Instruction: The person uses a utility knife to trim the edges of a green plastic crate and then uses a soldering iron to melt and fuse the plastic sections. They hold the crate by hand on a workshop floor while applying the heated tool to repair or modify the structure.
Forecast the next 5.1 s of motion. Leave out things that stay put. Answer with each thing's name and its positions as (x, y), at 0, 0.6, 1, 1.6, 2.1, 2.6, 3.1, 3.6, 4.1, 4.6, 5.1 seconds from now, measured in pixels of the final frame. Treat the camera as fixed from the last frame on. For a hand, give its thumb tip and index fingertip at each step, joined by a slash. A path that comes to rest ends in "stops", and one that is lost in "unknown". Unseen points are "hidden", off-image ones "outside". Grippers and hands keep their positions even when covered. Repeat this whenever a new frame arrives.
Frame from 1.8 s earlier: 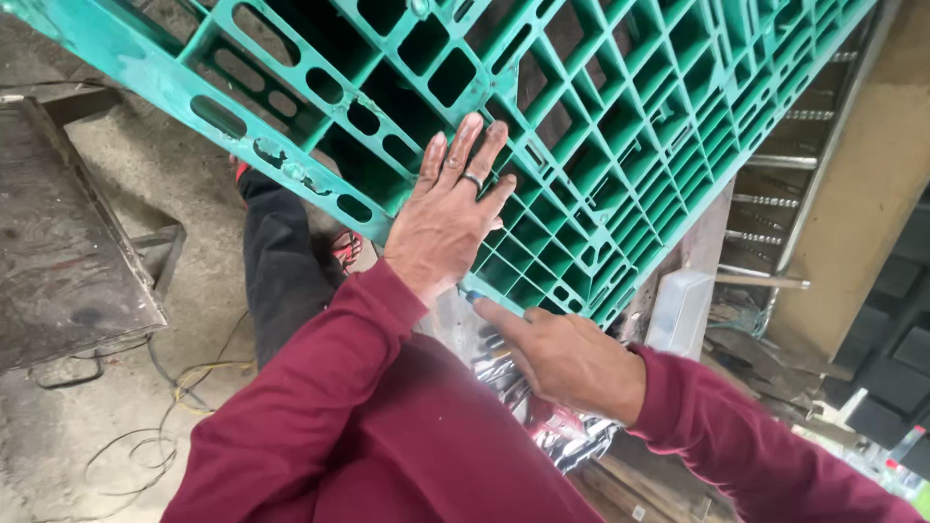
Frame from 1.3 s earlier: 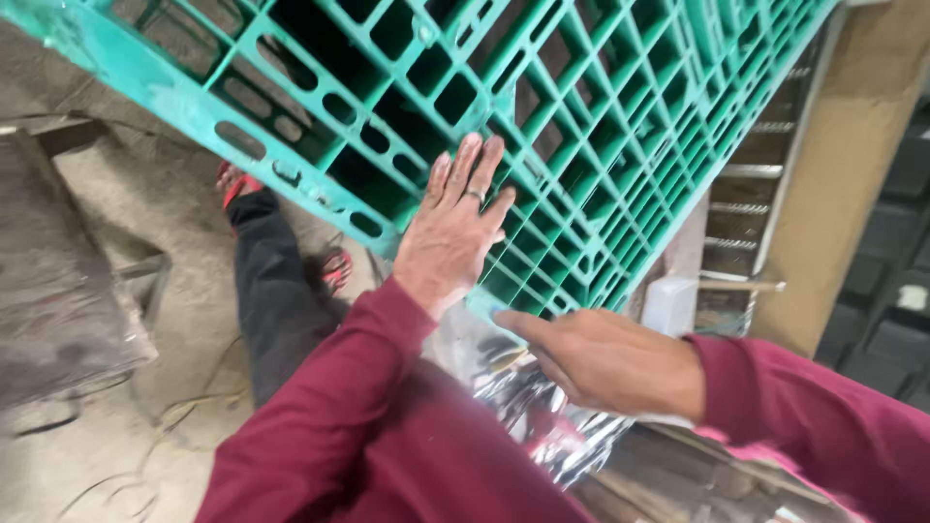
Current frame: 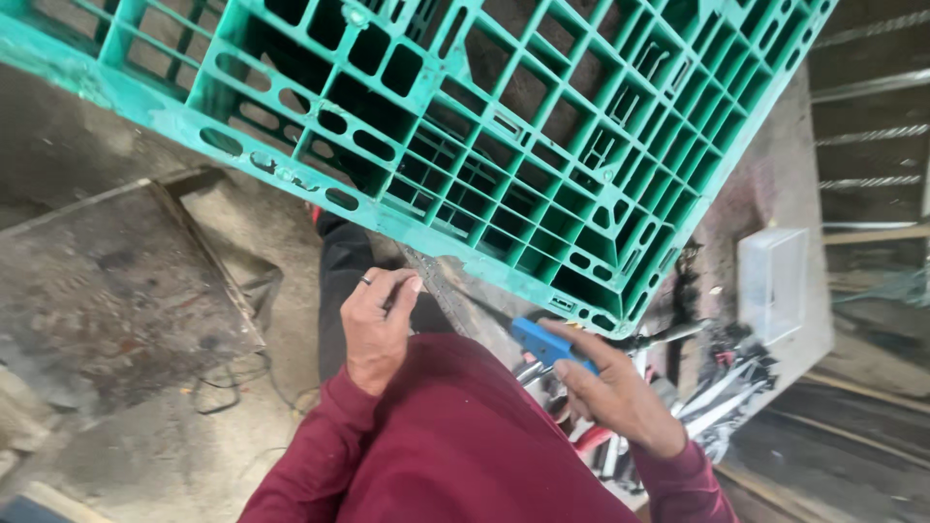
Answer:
blue-handled saw knife: (541, 340) (525, 358) (519, 348) (516, 300) (517, 292) (514, 305) (515, 289) (523, 305) (520, 278) (525, 296) (488, 396)
left hand: (414, 282)/(413, 274) (490, 255)/(523, 250) (498, 256)/(522, 265) (502, 246)/(506, 269) (510, 242)/(524, 262) (511, 238)/(537, 259) (520, 231)/(553, 255) (523, 227)/(554, 248) (519, 224)/(552, 246) (521, 228)/(557, 246) (526, 228)/(565, 245)
right hand: (557, 368)/(543, 325) (538, 390)/(518, 366) (524, 373)/(510, 334) (518, 304)/(509, 286) (516, 294)/(515, 278) (511, 303)/(510, 286) (508, 291)/(514, 279) (522, 317)/(518, 293) (515, 283)/(520, 268) (521, 308)/(523, 282) (470, 422)/(492, 388)

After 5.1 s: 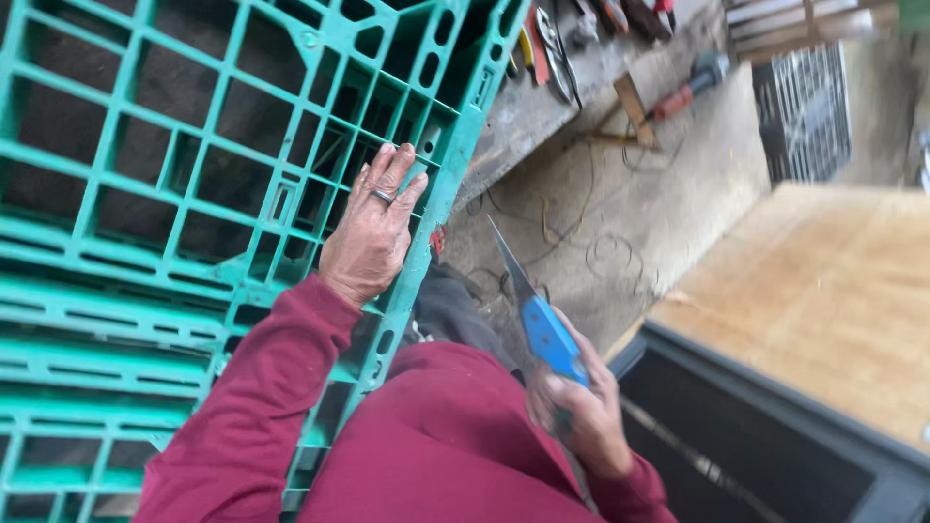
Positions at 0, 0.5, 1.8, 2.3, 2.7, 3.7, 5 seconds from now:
blue-handled saw knife: (546, 333) (502, 296) (501, 301) (523, 312) (487, 281) (510, 301) (535, 330)
left hand: (402, 218)/(424, 175) (455, 289)/(437, 277) (468, 296)/(448, 281) (460, 302)/(437, 293) (454, 298)/(436, 292) (469, 321)/(445, 310) (459, 320)/(436, 309)
right hand: (550, 383)/(547, 309) (516, 324)/(508, 285) (510, 318)/(498, 286) (527, 320)/(517, 296) (499, 293)/(482, 265) (511, 307)/(499, 289) (536, 341)/(523, 315)

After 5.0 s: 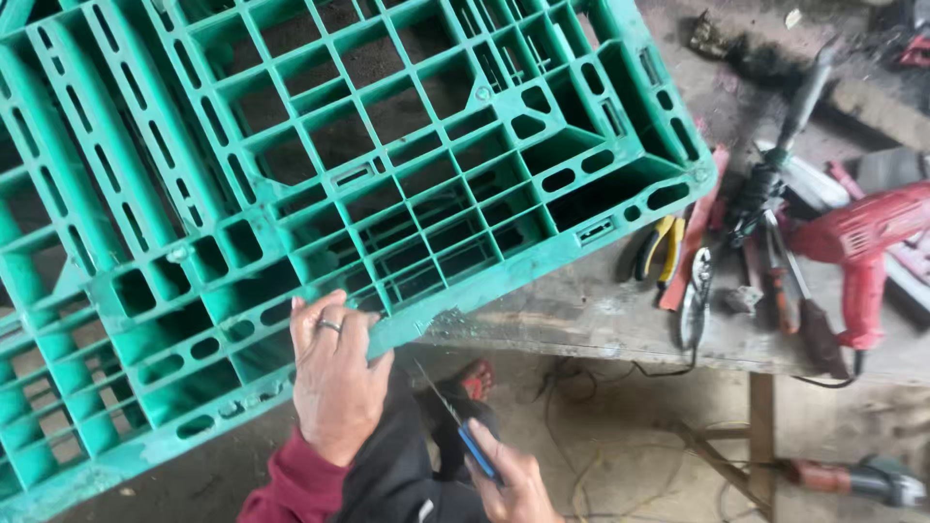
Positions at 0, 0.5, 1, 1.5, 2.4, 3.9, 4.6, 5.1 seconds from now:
green plastic pallet crate: (254, 189) (254, 189) (254, 189) (254, 189) (254, 189) (254, 189) (251, 255) (275, 263)
blue-handled saw knife: (474, 443) (539, 457) (557, 401) (555, 358) (552, 337) (658, 408) (621, 171) (618, 147)
left hand: (392, 349)/(375, 318) (459, 282)/(452, 247) (576, 266)/(582, 196) (583, 258)/(582, 194) (574, 247)/(568, 187) (490, 248)/(485, 227) (411, 402)/(419, 386) (357, 367)/(383, 326)
right hand: (469, 459)/(471, 416) (553, 508)/(547, 437) (576, 431)/(567, 386) (571, 370)/(561, 344) (558, 345)/(549, 318) (714, 473)/(674, 377) (619, 235)/(629, 190) (597, 200)/(642, 139)

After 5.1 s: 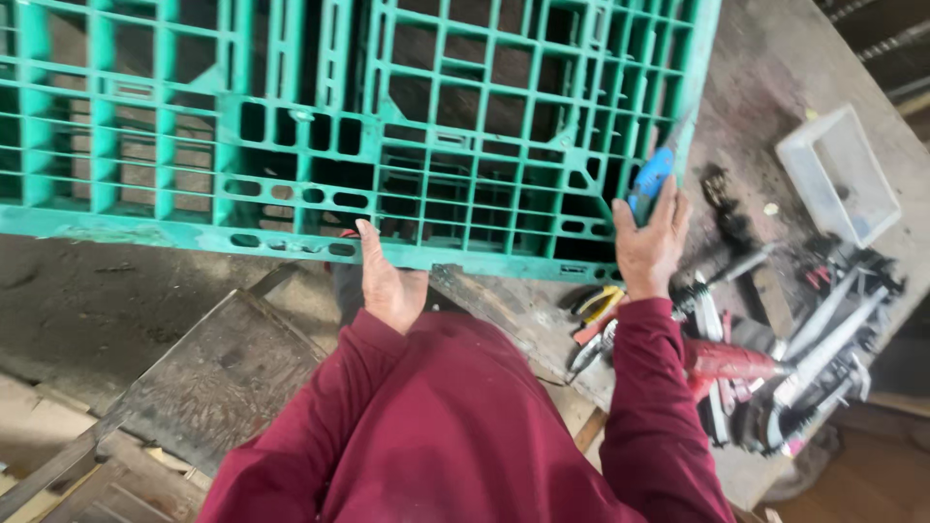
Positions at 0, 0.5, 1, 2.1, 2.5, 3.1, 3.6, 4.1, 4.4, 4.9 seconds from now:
green plastic pallet crate: (327, 102) (317, 99) (316, 108) (379, 67) (376, 68) (378, 70) (346, 61) (314, 65) (387, 68) (413, 38)
blue-handled saw knife: (654, 174) (572, 212) (591, 218) (576, 237) (577, 234) (575, 234) (557, 240) (540, 247) (535, 219) (565, 210)
left hand: (359, 231)/(394, 212) (507, 264)/(520, 266) (497, 255)/(512, 260) (488, 253)/(498, 265) (487, 262)/(482, 272) (484, 265)/(471, 278) (485, 274)/(493, 273) (401, 260)/(426, 260) (396, 241)/(420, 235) (441, 262)/(457, 253)
right hand: (616, 206)/(672, 178) (523, 271)/(553, 236) (532, 285)/(556, 249) (515, 296)/(547, 262) (516, 290)/(544, 258) (513, 289)/(542, 255) (493, 297)/(524, 263) (485, 301)/(520, 269) (496, 289)/(521, 256) (541, 290)/(559, 259)

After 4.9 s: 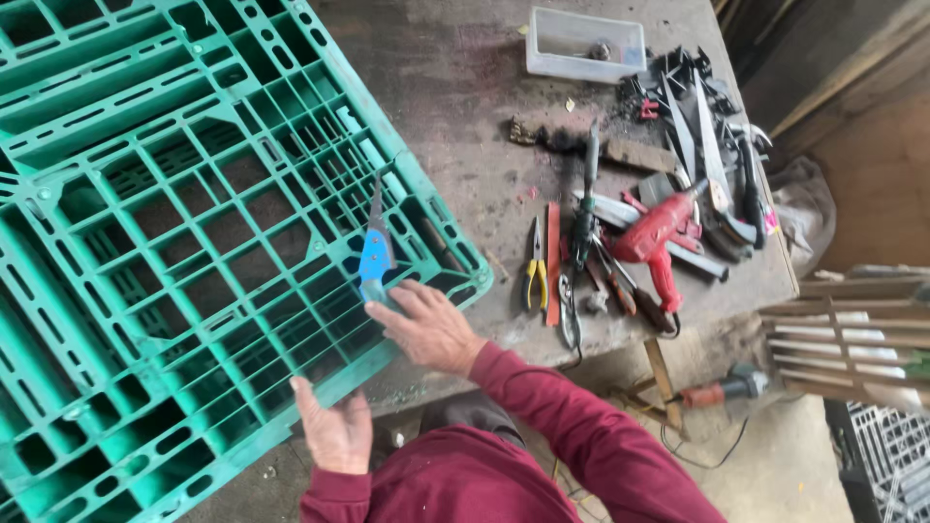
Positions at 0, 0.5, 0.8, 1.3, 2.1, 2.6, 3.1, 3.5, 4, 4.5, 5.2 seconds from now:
green plastic pallet crate: (160, 232) (158, 241) (204, 249) (296, 219) (296, 219) (296, 219) (129, 312) (152, 333) (159, 307) (159, 307) (65, 419)
blue-handled saw knife: (375, 256) (387, 152) (388, 180) (498, 297) (508, 303) (554, 298) stops
soldering iron with green grip: (589, 196) (589, 196) (589, 196) (589, 196) (593, 216) (487, 337) (226, 478) (128, 499) (208, 468) (273, 477) outside
left hand: (292, 380)/(315, 357) (331, 289)/(359, 255) (334, 299)/(365, 267) (525, 308)/(520, 314) (532, 333)/(515, 317) (421, 345)/(406, 327) (103, 457)/(63, 444) (124, 499)/(92, 434) (128, 460)/(117, 442) (128, 473)/(129, 446) (93, 504)/(96, 489)
right hand: (389, 338)/(369, 307) (417, 228)/(387, 198) (439, 249)/(425, 207) (538, 343)/(540, 311) (569, 271)/(576, 255) (491, 398)/(487, 376) (297, 520)/(299, 499) outside (251, 515)/(255, 502) (297, 506)/(292, 487) outside

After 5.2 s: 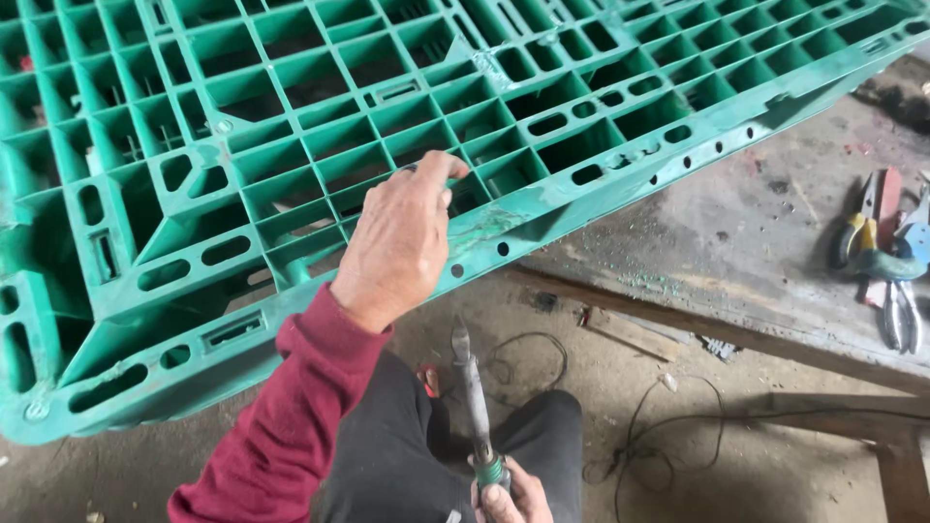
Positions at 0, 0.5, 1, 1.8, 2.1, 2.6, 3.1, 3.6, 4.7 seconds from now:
green plastic pallet crate: (363, 138) (322, 239) stops
soldering iron with green grip: (480, 421) (499, 411) (492, 418) (488, 414) (506, 412) (503, 404) (536, 399) outside (678, 262)
small gray lump: outside outside outside outside outside outside outside outside (572, 202)
left hand: (446, 194)/(461, 172) (394, 361)/(380, 343) (387, 339)/(390, 318) (405, 332)/(395, 309) (415, 334)/(388, 294) (398, 334)/(398, 300) (467, 377)/(462, 353) (812, 271)/(802, 252) (591, 204)/(607, 170)
right hand: (491, 493)/(477, 464) (504, 501)/(515, 458) (501, 507)/(509, 467) (496, 502)/(506, 463) (514, 504)/(526, 473) (514, 495)/(534, 459) (534, 497)/(538, 456) (893, 239)/(883, 223) (612, 353)/(612, 319)

